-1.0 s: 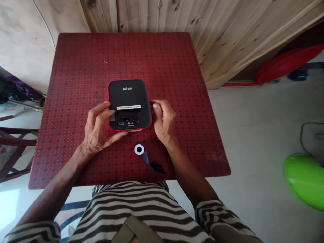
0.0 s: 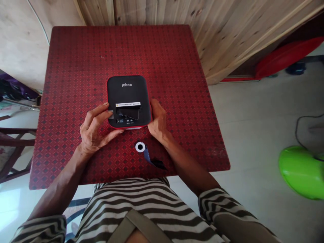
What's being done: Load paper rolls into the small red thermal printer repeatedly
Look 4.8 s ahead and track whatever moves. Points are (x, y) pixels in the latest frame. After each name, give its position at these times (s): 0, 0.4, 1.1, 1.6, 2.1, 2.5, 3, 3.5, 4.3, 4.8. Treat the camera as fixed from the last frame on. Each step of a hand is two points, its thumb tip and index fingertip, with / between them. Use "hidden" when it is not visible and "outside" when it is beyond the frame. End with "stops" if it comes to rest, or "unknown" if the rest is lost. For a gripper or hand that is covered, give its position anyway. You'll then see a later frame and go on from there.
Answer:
black paper roll with white end: hidden hidden (126, 101) (124, 101) (168, 81) (171, 102) stops
black paper roll with white end: (140, 147) (140, 147) (140, 147) (140, 147) (140, 147) (140, 147) (140, 147) (138, 150) (127, 102) (125, 110)
left hand: (124, 131)/(113, 113) (124, 131)/(112, 113) (123, 130)/(112, 113) (123, 130)/(116, 113) (124, 130)/(115, 113) (124, 131)/(115, 112) (125, 133)/(116, 111) (125, 132)/(116, 112) (125, 131)/(116, 112) (110, 116)/(100, 93)
right hand: (147, 104)/(143, 109) (147, 104)/(143, 109) (142, 98)/(138, 98) (126, 100)/(126, 103) (159, 92)/(161, 82) (164, 106)/(169, 99) (146, 145)/(138, 139) (136, 152)/(128, 144) (126, 101)/(125, 103) (123, 116)/(119, 106)

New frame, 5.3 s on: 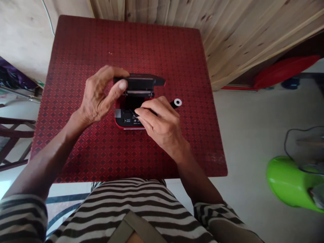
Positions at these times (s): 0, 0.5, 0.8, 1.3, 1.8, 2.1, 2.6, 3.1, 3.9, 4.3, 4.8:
black paper roll with white end: (134, 105) (134, 105) (134, 105) (134, 105) (134, 105) (134, 105) (134, 105) (134, 105) (134, 105) (134, 105) (132, 98)
left hand: (128, 85)/(129, 76) (132, 139)/(132, 102) (133, 138)/(131, 102) (132, 133)/(131, 100) (125, 129)/(119, 109) (125, 129)/(120, 109) (126, 129)/(121, 111) stops
right hand: (141, 112)/(133, 118) (142, 114)/(134, 116) (139, 114)/(135, 114) (140, 115)/(139, 106) (162, 115)/(152, 110) (162, 116)/(151, 110) (163, 116)/(152, 111) (164, 115)/(152, 111) (164, 115)/(152, 111) (164, 115)/(154, 109) (130, 99)/(131, 101)

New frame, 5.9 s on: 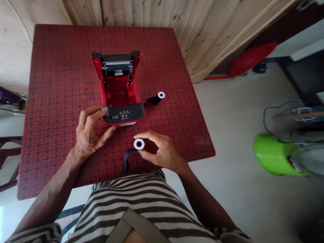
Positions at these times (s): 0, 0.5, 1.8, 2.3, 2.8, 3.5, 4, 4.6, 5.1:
black paper roll with white end: (159, 97) (159, 97) (153, 90) (120, 100) (120, 99) (116, 103) hidden hidden hidden
left hand: (116, 127)/(107, 111) (117, 129)/(108, 110) (115, 128)/(108, 111) (116, 129)/(109, 113) (115, 129)/(109, 112) (103, 77)/(89, 47) (117, 106)/(117, 90) (123, 132)/(118, 101) (118, 128)/(108, 107)
right hand: (141, 148)/(135, 140) (162, 126)/(160, 122) (145, 104)/(144, 93) (125, 101)/(122, 104) (127, 96)/(121, 106) (121, 108)/(116, 112) (129, 114)/(122, 115) (130, 113)/(123, 113) (151, 100)/(144, 95)

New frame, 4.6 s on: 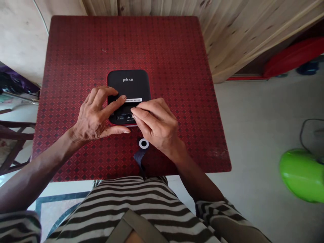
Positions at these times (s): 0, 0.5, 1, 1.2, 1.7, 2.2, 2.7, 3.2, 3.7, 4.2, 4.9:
red and black thermal printer: (129, 97) (130, 97) (129, 98) (130, 97) (130, 97) (129, 92) stops
black paper roll with white end: hidden hidden hidden hidden hidden (128, 98) (125, 97) (125, 94) (172, 100) stops
black paper roll with white end: (144, 144) (144, 144) (144, 144) (144, 144) (144, 144) (144, 144) (144, 144) (144, 144) (144, 144) (144, 144) (132, 93)
left hand: (127, 133)/(124, 100) (122, 128)/(114, 106) (122, 128)/(112, 108) (123, 128)/(113, 108) (122, 127)/(112, 108) (123, 127)/(113, 109) (123, 128)/(112, 108) (123, 128)/(112, 108) (122, 126)/(113, 108) (125, 130)/(113, 107) (123, 129)/(112, 108)
right hand: (136, 115)/(128, 114) (160, 102)/(154, 95) (154, 103)/(144, 102) (154, 102)/(143, 102) (154, 103)/(144, 102) (154, 103)/(144, 102) (124, 93)/(123, 95) (128, 96)/(124, 94) (168, 103)/(172, 97) (157, 138)/(158, 131) (138, 99)/(127, 92)

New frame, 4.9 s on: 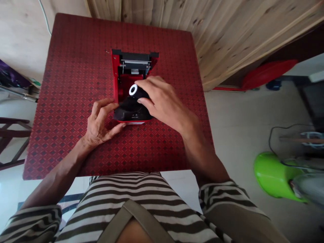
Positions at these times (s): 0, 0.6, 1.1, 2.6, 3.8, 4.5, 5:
black paper roll with white end: (137, 92) (129, 97) (132, 98) stops
left hand: (126, 126)/(118, 105) (126, 125)/(119, 104) (124, 127)/(117, 104) (133, 129)/(133, 101) (124, 123)/(117, 104) (127, 126)/(116, 105) (126, 125)/(115, 106)
right hand: (142, 98)/(133, 91) (133, 91)/(126, 94) (142, 101)/(123, 94) (142, 112)/(136, 112) (136, 122)/(156, 97) (138, 122)/(155, 96) (142, 120)/(157, 94)

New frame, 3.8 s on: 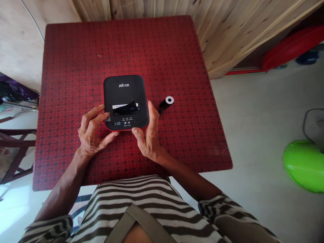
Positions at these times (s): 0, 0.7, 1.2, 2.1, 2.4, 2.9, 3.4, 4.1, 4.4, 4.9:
red and black thermal printer: (126, 103) (125, 103) (126, 101) (125, 97) stops
black paper roll with white end: (168, 102) (168, 102) (168, 102) (168, 102) (168, 102) (168, 102) (168, 102) (168, 103) (159, 85) (124, 98)
black paper roll with white end: (125, 105) (125, 105) (125, 105) (122, 103) (121, 103) (167, 125) (143, 142) stops
left hand: (119, 132)/(109, 114) (122, 134)/(108, 115) (122, 133)/(108, 115) (122, 133)/(110, 114) (122, 133)/(110, 115) (122, 133)/(110, 115) (121, 132)/(109, 113) (123, 137)/(110, 113) (122, 134)/(110, 114) (124, 134)/(113, 114)
right hand: (131, 130)/(149, 102) (133, 131)/(148, 101) (136, 128)/(150, 99) (121, 93)/(117, 95) (121, 98)/(116, 95) (152, 136)/(157, 119) (142, 149)/(139, 137) (164, 108)/(164, 100) (150, 101)/(140, 84) (124, 100)/(122, 101)

